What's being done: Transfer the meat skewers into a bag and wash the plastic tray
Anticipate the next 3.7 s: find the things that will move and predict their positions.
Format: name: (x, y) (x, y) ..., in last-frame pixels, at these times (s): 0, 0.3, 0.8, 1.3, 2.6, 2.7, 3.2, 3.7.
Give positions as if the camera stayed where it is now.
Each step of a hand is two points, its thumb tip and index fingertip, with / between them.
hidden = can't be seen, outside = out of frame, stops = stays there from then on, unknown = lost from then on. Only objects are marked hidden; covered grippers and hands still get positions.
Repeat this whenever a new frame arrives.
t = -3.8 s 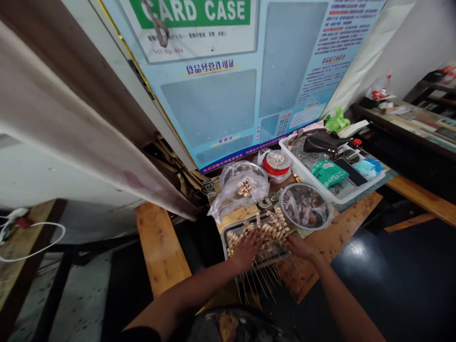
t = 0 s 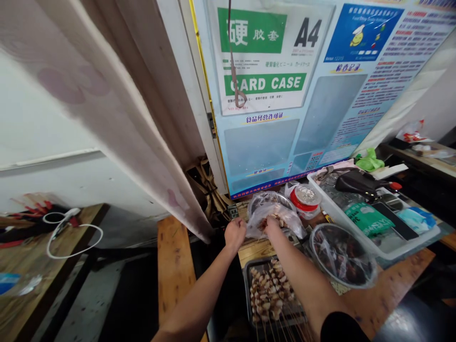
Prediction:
clear plastic bag: (274, 220) (274, 221) (272, 222) (273, 218) (245, 234) (245, 228) (277, 215) (272, 225)

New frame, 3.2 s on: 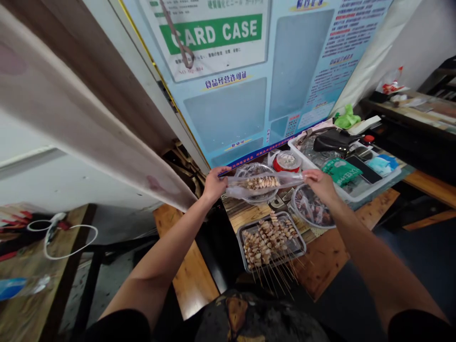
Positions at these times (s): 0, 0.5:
clear plastic bag: (261, 183) (259, 193)
left hand: (226, 179)/(230, 169) (237, 194)/(241, 185)

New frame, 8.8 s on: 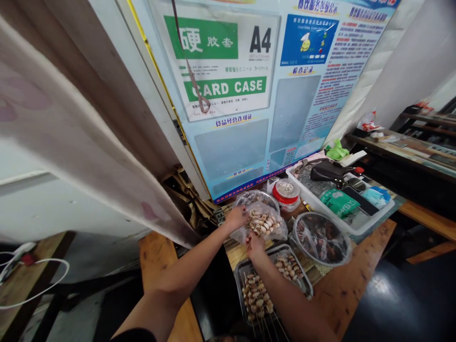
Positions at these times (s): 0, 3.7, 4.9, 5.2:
left hand: (246, 214)/(247, 215) (239, 218)/(241, 209) (253, 223)/(263, 211) (255, 224)/(263, 216)

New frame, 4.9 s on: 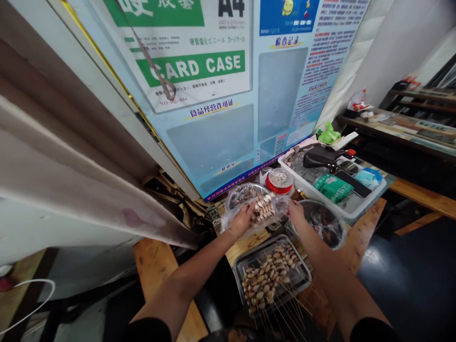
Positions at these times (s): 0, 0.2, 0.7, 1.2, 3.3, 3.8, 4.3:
clear plastic bag: (259, 212) (257, 211) (256, 212) (252, 216) (255, 218) (251, 221) (248, 222)
bunch of meat skewers: (274, 269) (274, 269) (274, 269) (275, 272) (296, 258) (275, 233) hidden
left hand: (247, 218)/(257, 205) (249, 218)/(257, 209) (232, 225)/(222, 207) (232, 214)/(229, 206) (238, 218)/(232, 209) (238, 227)/(226, 212) (228, 228)/(233, 211)
right hand: (286, 199)/(288, 201) (286, 194)/(288, 197) (284, 193)/(287, 193) (282, 292)/(290, 269) (301, 272)/(303, 273) (283, 241)/(287, 241) unknown

